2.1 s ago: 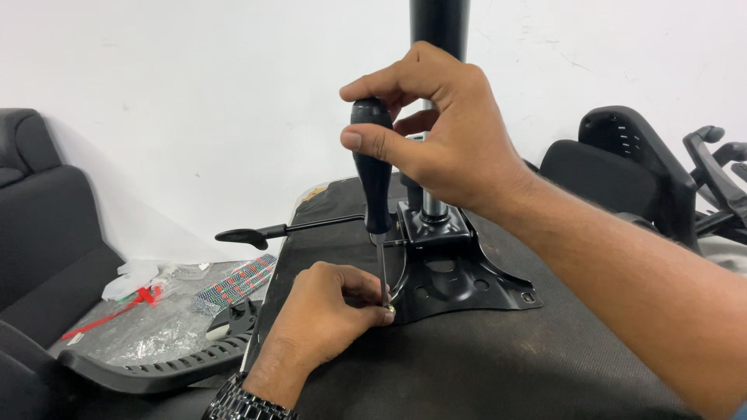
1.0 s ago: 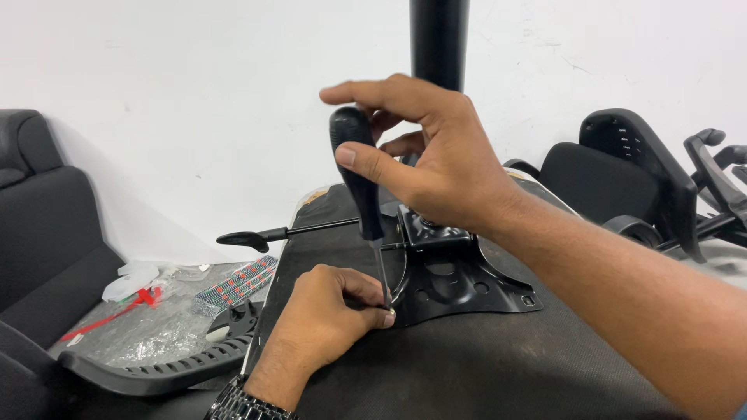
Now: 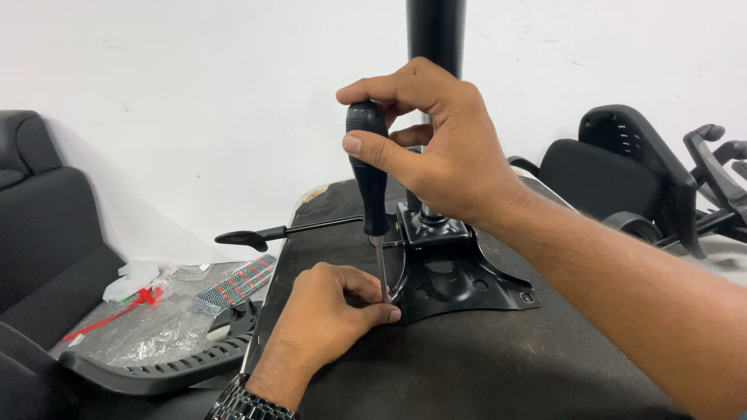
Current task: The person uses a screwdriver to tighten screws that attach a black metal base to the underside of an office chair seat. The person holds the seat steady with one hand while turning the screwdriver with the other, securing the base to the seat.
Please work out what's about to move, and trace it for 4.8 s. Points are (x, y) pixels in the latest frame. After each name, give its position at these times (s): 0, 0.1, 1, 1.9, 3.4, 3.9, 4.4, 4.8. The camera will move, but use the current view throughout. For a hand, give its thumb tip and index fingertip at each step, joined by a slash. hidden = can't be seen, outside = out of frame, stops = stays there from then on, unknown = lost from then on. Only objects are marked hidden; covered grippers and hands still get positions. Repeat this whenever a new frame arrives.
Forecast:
right hand: (353, 143)/(346, 105) (358, 132)/(340, 98) (346, 151)/(339, 108) (348, 144)/(335, 107) (356, 147)/(352, 106) (361, 137)/(356, 111) (372, 133)/(353, 106) (380, 139)/(355, 110)

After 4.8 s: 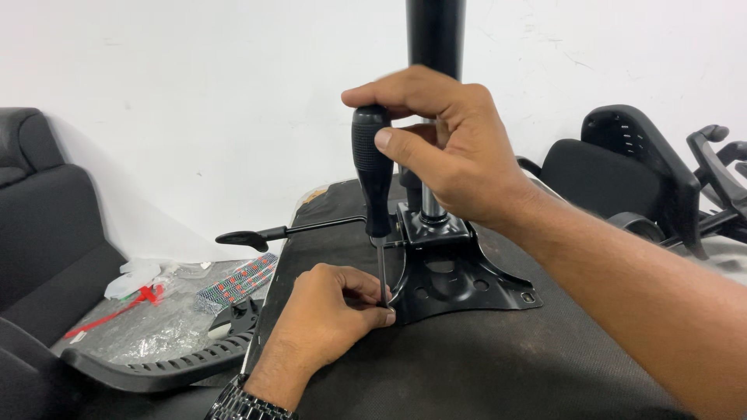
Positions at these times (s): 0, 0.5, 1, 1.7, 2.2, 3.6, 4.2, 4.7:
left hand: (393, 316)/(381, 303) (393, 318)/(380, 298) (379, 311)/(379, 298) (388, 317)/(388, 301) (390, 317)/(387, 300) (385, 320)/(391, 303) (384, 318)/(387, 304) (392, 315)/(385, 306)
right hand: (382, 139)/(357, 109) (362, 147)/(358, 103) (361, 145)/(359, 110) (358, 152)/(342, 109) (354, 158)/(348, 111) (353, 156)/(345, 110) (347, 160)/(323, 115) (356, 157)/(341, 116)

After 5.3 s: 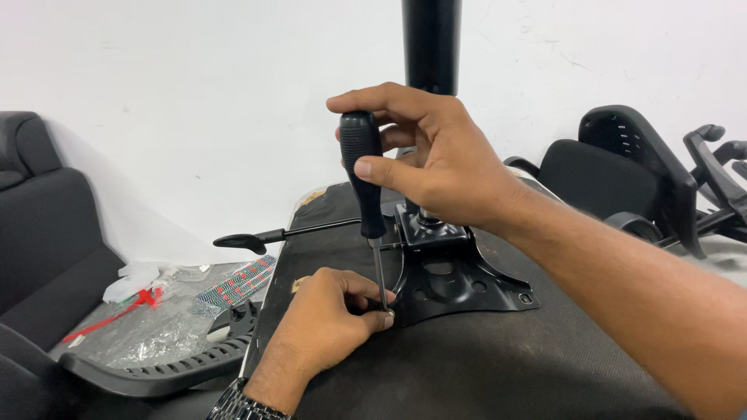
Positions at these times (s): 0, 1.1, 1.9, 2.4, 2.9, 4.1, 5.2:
right hand: (353, 170)/(331, 111) (360, 174)/(344, 100) (358, 169)/(331, 111) (352, 170)/(360, 112) (356, 180)/(342, 112) (363, 187)/(332, 114) (346, 182)/(338, 114)

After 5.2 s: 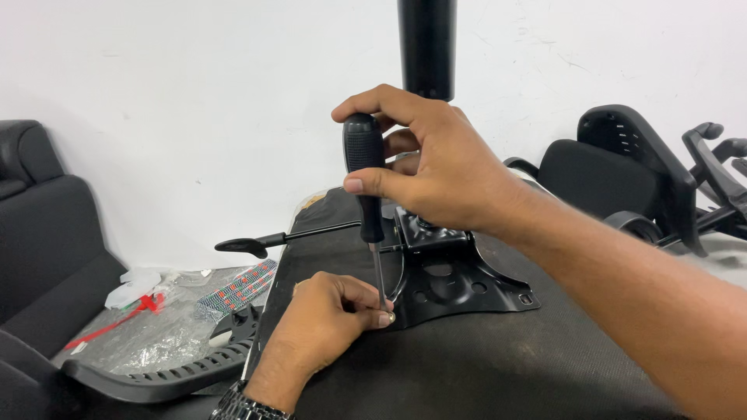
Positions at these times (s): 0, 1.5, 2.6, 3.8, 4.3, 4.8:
black-handled screwdriver: (370, 215) (365, 220) (378, 217) (548, 213) (548, 229) (546, 232)
left hand: (386, 321)/(385, 308) (386, 311)/(376, 314) (391, 306)/(380, 309) (455, 313)/(444, 276) (516, 314)/(510, 287) (509, 315)/(507, 290)
right hand: (345, 187)/(337, 120) (354, 199)/(322, 134) (351, 200)/(352, 123) (562, 129)/(545, 141) (549, 147)/(530, 160) (542, 150)/(526, 165)

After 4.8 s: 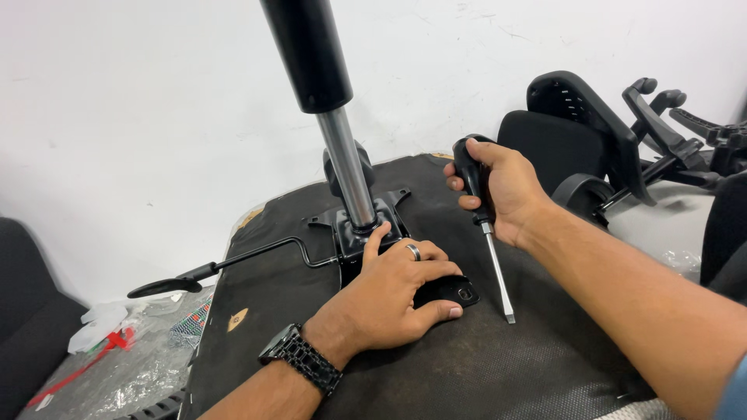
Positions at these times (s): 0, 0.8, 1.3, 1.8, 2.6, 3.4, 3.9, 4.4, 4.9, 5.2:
black-handled screwdriver: (486, 220) (484, 225) (483, 226) (483, 230) stops
right hand: (471, 141)/(459, 157) (471, 147)/(460, 162) (470, 149)/(459, 165) (465, 157)/(454, 174) (450, 173)/(435, 196) stops

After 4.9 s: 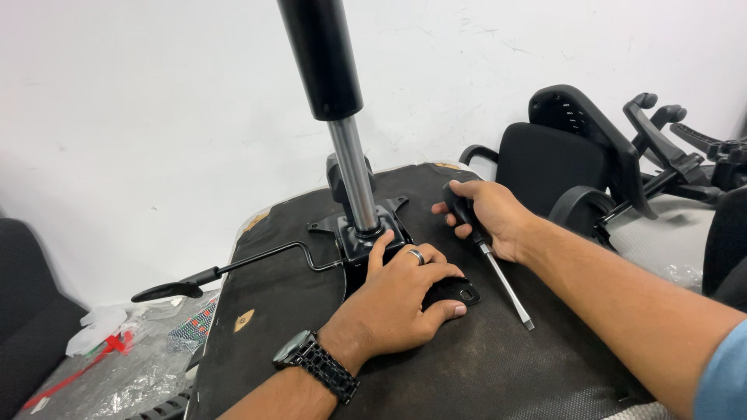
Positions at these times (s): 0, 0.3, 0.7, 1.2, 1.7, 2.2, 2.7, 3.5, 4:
black-handled screwdriver: (482, 244) (484, 243) (478, 252) (473, 254) (474, 256) (467, 261) (458, 281) (456, 289) (455, 290)
left hand: (463, 312)/(458, 284) (464, 313)/(458, 283) (462, 318)/(459, 282) (455, 315)/(457, 285) (457, 317)/(459, 289) (381, 327)/(383, 296) outside outside outside
right hand: (454, 184)/(439, 208) (455, 184)/(440, 208) (442, 192)/(433, 214) (437, 195)/(425, 223) (438, 194)/(428, 218) (408, 218)/(408, 215) (377, 267)/(370, 225) (373, 272)/(373, 235) (374, 271)/(372, 234)

